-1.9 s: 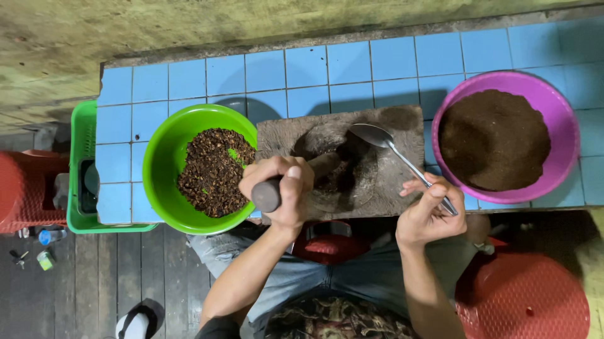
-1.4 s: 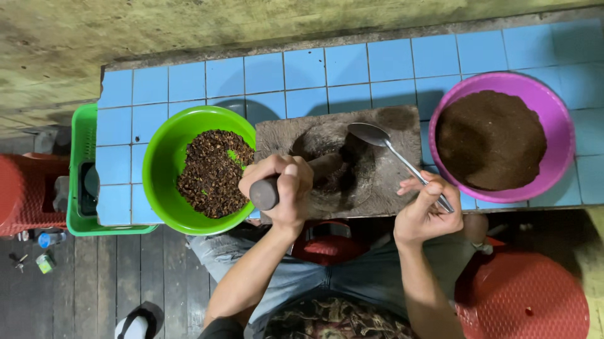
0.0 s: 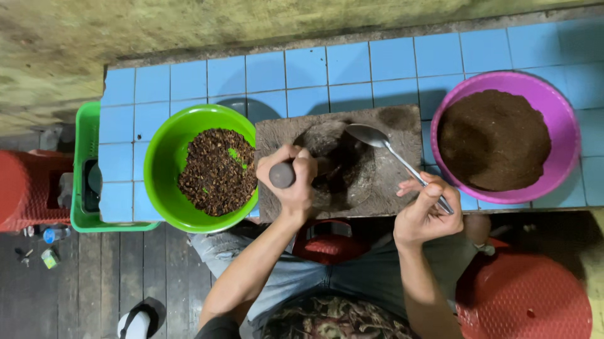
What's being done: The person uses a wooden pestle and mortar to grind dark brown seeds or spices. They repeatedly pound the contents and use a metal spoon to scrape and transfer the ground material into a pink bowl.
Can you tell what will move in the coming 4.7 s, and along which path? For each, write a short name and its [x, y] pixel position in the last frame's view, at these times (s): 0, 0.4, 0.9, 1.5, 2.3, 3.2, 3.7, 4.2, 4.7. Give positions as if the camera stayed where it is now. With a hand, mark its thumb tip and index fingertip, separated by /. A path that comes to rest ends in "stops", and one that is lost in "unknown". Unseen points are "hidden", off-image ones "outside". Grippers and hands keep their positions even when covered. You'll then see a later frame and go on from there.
left hand: [304, 149]/[307, 173] [319, 148]/[314, 170] [316, 144]/[310, 170] [319, 146]/[317, 166] [300, 159]/[303, 182] [303, 161]/[304, 179] [292, 159]/[293, 186] [303, 152]/[303, 178] [301, 148]/[304, 174]

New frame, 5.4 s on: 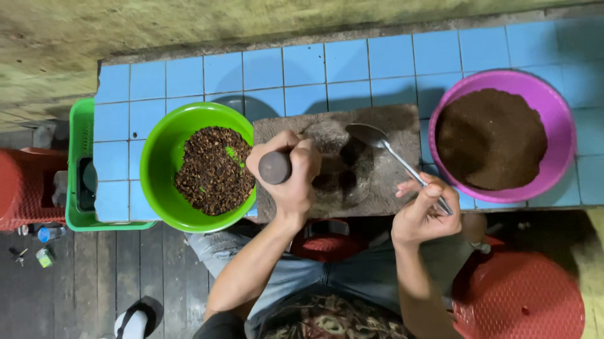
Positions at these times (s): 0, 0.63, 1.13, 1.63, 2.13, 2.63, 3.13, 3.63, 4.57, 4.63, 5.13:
wooden pestle: [298, 166] [307, 171] [302, 162] [296, 167] [291, 162] [289, 161] [294, 162] [286, 160] [249, 179] [241, 178] [237, 176]
metal spoon: [394, 154] [393, 156] [394, 155] [393, 156] [394, 157] [393, 156] [394, 155] [396, 154] [367, 162] [359, 168] [346, 179]
left hand: [312, 143]/[308, 171] [324, 152]/[318, 177] [322, 139]/[319, 163] [300, 146]/[300, 173] [295, 140]/[296, 165] [286, 133]/[291, 160] [294, 135]/[299, 156] [277, 132]/[279, 152] [197, 153]/[203, 177] [182, 153]/[190, 178] [170, 167]/[180, 183]
right hand: [438, 189]/[427, 184] [436, 190]/[427, 186] [437, 188]/[426, 183] [437, 191]/[426, 184] [438, 190]/[427, 185] [435, 188]/[425, 184] [436, 188]/[426, 184] [437, 185]/[429, 182] [374, 167]/[373, 167] [364, 168]/[366, 170] [363, 185]/[355, 185]

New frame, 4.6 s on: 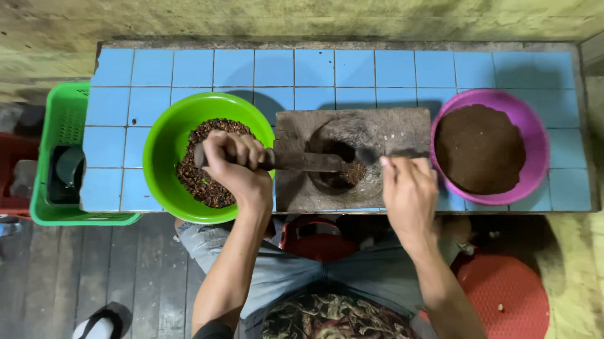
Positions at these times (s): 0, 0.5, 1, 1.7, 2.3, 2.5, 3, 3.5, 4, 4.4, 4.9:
wooden pestle: [277, 160] [264, 161] [267, 157] [274, 150] [277, 149] stops
metal spoon: [381, 161] [370, 169] [356, 179] [349, 175] [366, 149] [357, 163] [360, 143] [364, 165] [368, 146] [360, 148] [360, 161]
left hand: [222, 130]/[228, 156] [196, 147]/[205, 165] [196, 151]/[208, 168] [203, 149]/[219, 165] stops
right hand: [387, 161]/[387, 163] [388, 175]/[380, 175] [374, 181]/[369, 184] [351, 187]/[345, 180] [370, 162]/[365, 154] [368, 172]/[362, 167] [360, 160]/[349, 154] [369, 174]/[367, 173] [376, 151]/[368, 146] [367, 154]/[359, 149] [366, 162]/[365, 163]

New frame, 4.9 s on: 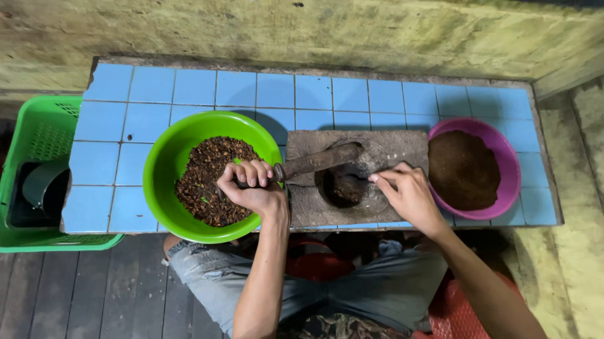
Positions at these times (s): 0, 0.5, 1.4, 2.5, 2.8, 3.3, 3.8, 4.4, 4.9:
wooden pestle: [298, 167] [298, 166] [298, 166] [301, 166] [303, 166] [317, 165] [359, 171] [368, 168] [364, 174]
metal spoon: [366, 179] [377, 191] [377, 167] [368, 194] [367, 184] [420, 179] [430, 176] [433, 169] [437, 161]
left hand: [227, 166]/[241, 182] [228, 166]/[242, 182] [229, 166]/[242, 182] [230, 166]/[244, 182] [231, 166]/[245, 182] [291, 151]/[292, 173] [364, 155]/[360, 176] [370, 152]/[363, 175] [376, 159]/[369, 180]
right hand: [373, 181]/[371, 181] [387, 202]/[383, 198] [382, 170]/[381, 170] [373, 197]/[371, 198] [371, 190]/[366, 186] [444, 191]/[436, 192] [456, 190]/[445, 192] [463, 184]/[448, 180] [472, 188]/[451, 176]

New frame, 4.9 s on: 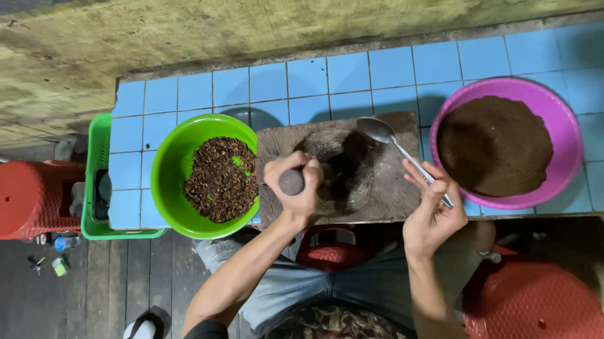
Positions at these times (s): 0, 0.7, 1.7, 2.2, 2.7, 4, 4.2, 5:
wooden pestle: [304, 177] [301, 181] [299, 171] [304, 172] [303, 169] [298, 164] [303, 167] [306, 178]
left hand: [315, 160]/[312, 182] [307, 164]/[303, 190] [292, 147]/[298, 175] [311, 154]/[317, 175] [315, 147]/[314, 171] [313, 144]/[311, 167] [313, 144]/[310, 170] [320, 158]/[315, 180]

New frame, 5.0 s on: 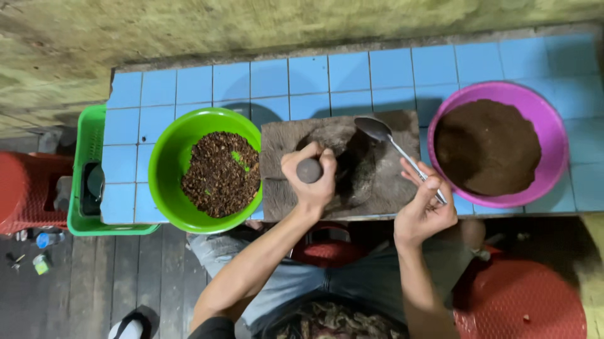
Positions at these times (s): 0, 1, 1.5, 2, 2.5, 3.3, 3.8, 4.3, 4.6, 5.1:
wooden pestle: [314, 170] [313, 176] [272, 174] [251, 171] [254, 174] [262, 164] stops
metal spoon: [397, 147] [395, 149] [386, 164] [345, 183] [341, 168] [349, 156] [347, 159] [352, 151] [347, 171] [357, 182]
left hand: [329, 151]/[323, 173] [327, 154]/[323, 177] [225, 156]/[230, 177] [188, 172]/[204, 192] [188, 189]/[205, 200] [196, 164]/[210, 179] stops
right hand: [437, 179]/[419, 167] [431, 181]/[417, 169] [417, 177]/[404, 174] [354, 188]/[354, 187] [346, 178]/[343, 175] [357, 170]/[351, 162] [353, 171]/[345, 163] [364, 163]/[359, 159] [358, 172]/[355, 171] [372, 194]/[368, 189]

